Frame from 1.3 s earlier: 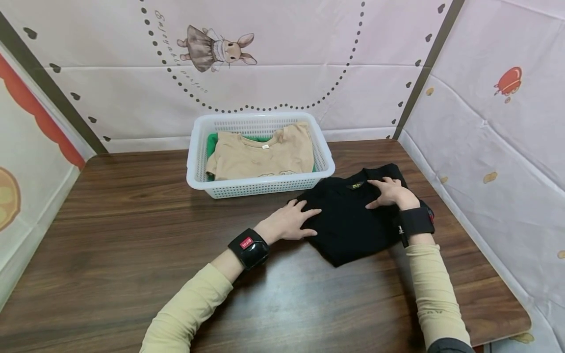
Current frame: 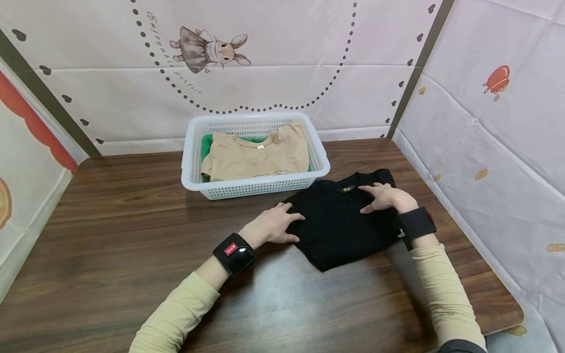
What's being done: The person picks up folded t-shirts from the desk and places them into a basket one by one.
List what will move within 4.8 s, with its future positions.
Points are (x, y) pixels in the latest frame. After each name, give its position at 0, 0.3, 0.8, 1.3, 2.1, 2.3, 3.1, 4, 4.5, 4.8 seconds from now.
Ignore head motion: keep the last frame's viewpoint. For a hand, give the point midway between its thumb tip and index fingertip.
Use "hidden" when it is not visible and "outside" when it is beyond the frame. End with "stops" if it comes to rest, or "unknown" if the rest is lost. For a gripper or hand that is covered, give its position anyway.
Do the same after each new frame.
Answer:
folded black t-shirt: (344, 221) (345, 221) (343, 223) (339, 225) (333, 228) (335, 228) (327, 231) (311, 235) (310, 235) (302, 237)
left hand: (291, 228) (300, 223) (302, 227) (296, 230) (289, 231) (294, 227) (287, 233) (273, 234) (277, 236) (268, 237)
right hand: (348, 196) (359, 194) (357, 203) (354, 206) (350, 204) (358, 204) (349, 214) (339, 210) (334, 217) (326, 219)

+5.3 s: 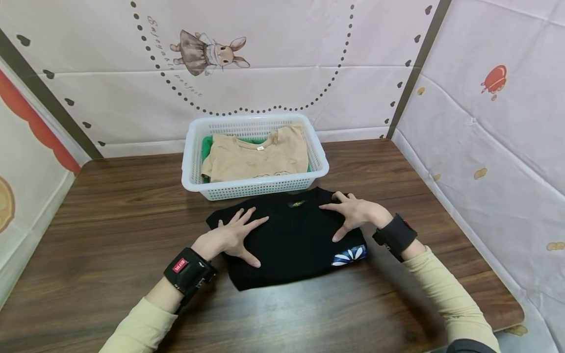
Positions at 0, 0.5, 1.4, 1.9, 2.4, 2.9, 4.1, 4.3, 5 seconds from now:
folded black t-shirt: (286, 238) (276, 239) (262, 240) (263, 239) (264, 240) (266, 239) (266, 237) (266, 234) (264, 202)
left hand: (254, 237) (241, 237) (224, 237) (190, 221) (198, 230) (209, 231) (210, 230) (209, 231) (202, 201)
right hand: (314, 221) (305, 223) (291, 224) (302, 205) (306, 215) (301, 214) (300, 207) (303, 205) (308, 181)

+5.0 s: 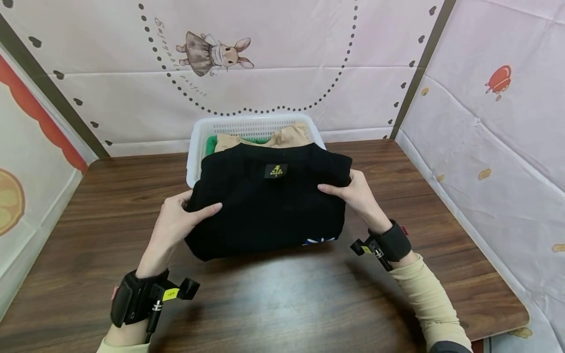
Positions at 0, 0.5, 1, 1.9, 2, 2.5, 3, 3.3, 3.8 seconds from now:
folded black t-shirt: (267, 201) (266, 183) (264, 169) (263, 136) (262, 133) (259, 124) (260, 135) (259, 140) (258, 144)
left hand: (206, 200) (201, 183) (196, 169) (196, 137) (195, 133) (194, 125) (201, 136) (201, 144) (197, 141)
right hand: (311, 181) (310, 167) (308, 155) (307, 122) (307, 118) (302, 112) (295, 121) (292, 129) (291, 129)

